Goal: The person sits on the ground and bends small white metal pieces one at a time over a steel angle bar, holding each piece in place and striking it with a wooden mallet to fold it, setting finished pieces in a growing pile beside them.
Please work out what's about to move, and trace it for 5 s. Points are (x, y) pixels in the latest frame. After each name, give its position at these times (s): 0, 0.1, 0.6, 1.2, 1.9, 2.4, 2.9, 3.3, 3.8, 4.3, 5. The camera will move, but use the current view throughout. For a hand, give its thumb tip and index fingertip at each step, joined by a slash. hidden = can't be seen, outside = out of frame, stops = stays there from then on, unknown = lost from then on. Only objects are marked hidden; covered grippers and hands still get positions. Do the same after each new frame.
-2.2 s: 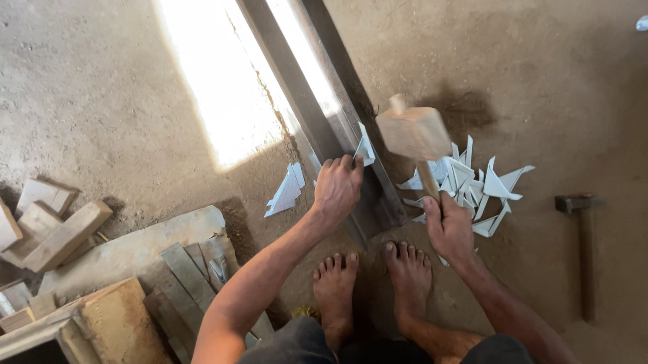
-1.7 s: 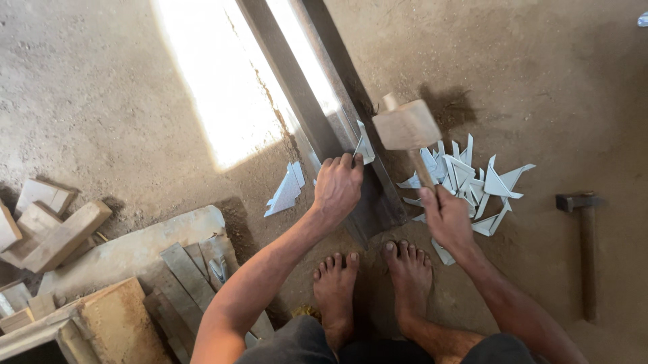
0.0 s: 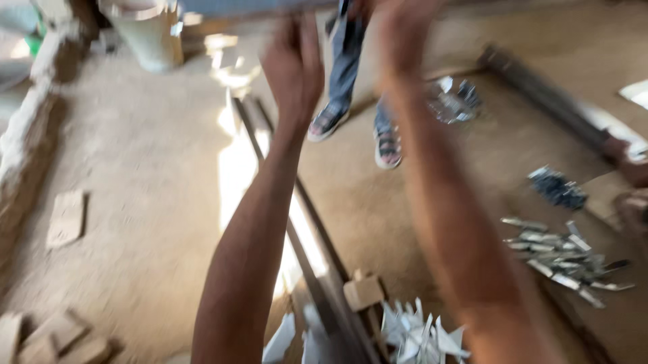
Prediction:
wooden mallet: (363, 294) (363, 294) (363, 294) (363, 294) (363, 294) (363, 294) (363, 294) (363, 294) (367, 302) (371, 313) (401, 289)
white triangular metal piece: (300, 320) (300, 320) (300, 320) (300, 320) (311, 357) (309, 363) (300, 337) (320, 332) stops
left hand: (308, 42)/(305, 54) (337, 118)/(326, 115) (308, 220)/(311, 216) (291, 290)/(291, 291) outside outside (297, 343)/(298, 325) (318, 330)/(317, 319) stops
right hand: (373, 27)/(390, 5) (311, 86)/(322, 73) (332, 210)/(330, 202) (359, 268)/(360, 264) outside outside (388, 346)/(388, 352) (382, 338)/(386, 327) (390, 350)/(390, 342) (388, 356)/(388, 360) (423, 353)/(420, 358)

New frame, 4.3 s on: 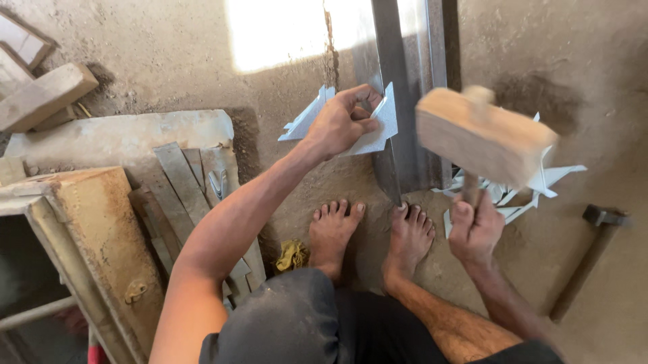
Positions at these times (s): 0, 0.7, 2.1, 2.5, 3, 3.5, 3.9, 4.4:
wooden mallet: (482, 144) (602, 149) (543, 99) (538, 104) (535, 122) (575, 144) (539, 124) (524, 124)
white triangular metal piece: (380, 124) (379, 126) (383, 120) (385, 119) (398, 125) (422, 100) stops
left hand: (379, 124)/(379, 112) (379, 122)/(382, 112) (379, 122)/(369, 112) (379, 124)/(365, 118) (399, 154)/(386, 139) (429, 84)/(398, 88) (417, 92)/(408, 83) (416, 92)/(412, 76)
right hand: (468, 194)/(463, 192) (541, 241)/(520, 221) (492, 181)/(468, 196) (476, 179)/(452, 194) (485, 192)/(472, 194) (521, 204)/(521, 187) (488, 197)/(497, 176) (475, 202)/(481, 186)

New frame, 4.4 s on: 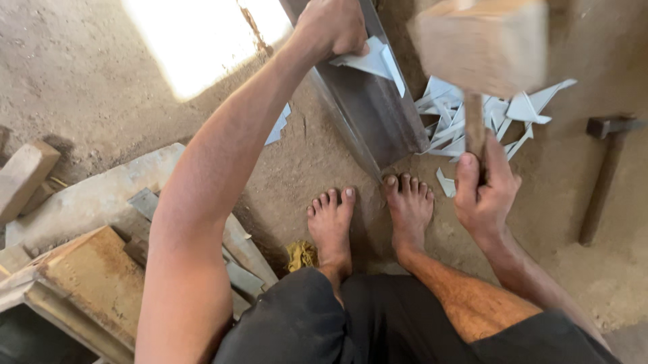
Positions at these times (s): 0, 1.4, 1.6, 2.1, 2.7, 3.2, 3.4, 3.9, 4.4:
wooden mallet: (481, 56) (447, 65) (452, 63) (411, 85) (420, 87) (455, 75) (470, 70) (508, 56) (427, 78)
white triangular metal piece: (376, 62) (326, 89) stops
left hand: (369, 52)/(360, 36) (320, 97)/(319, 100) (312, 87)/(318, 87) (311, 86)/(315, 88) (311, 85)/(309, 84) (309, 88)/(309, 86) (307, 93)/(308, 93) (309, 92)/(307, 86) (312, 88)/(317, 87)
right hand: (460, 153)/(462, 133) (450, 133)/(473, 102) (472, 128)/(492, 113) (433, 156)/(442, 158) (437, 151)/(449, 157) (504, 136)/(519, 126) (398, 196)/(397, 184) (482, 144)/(480, 161) (428, 152)/(434, 167)

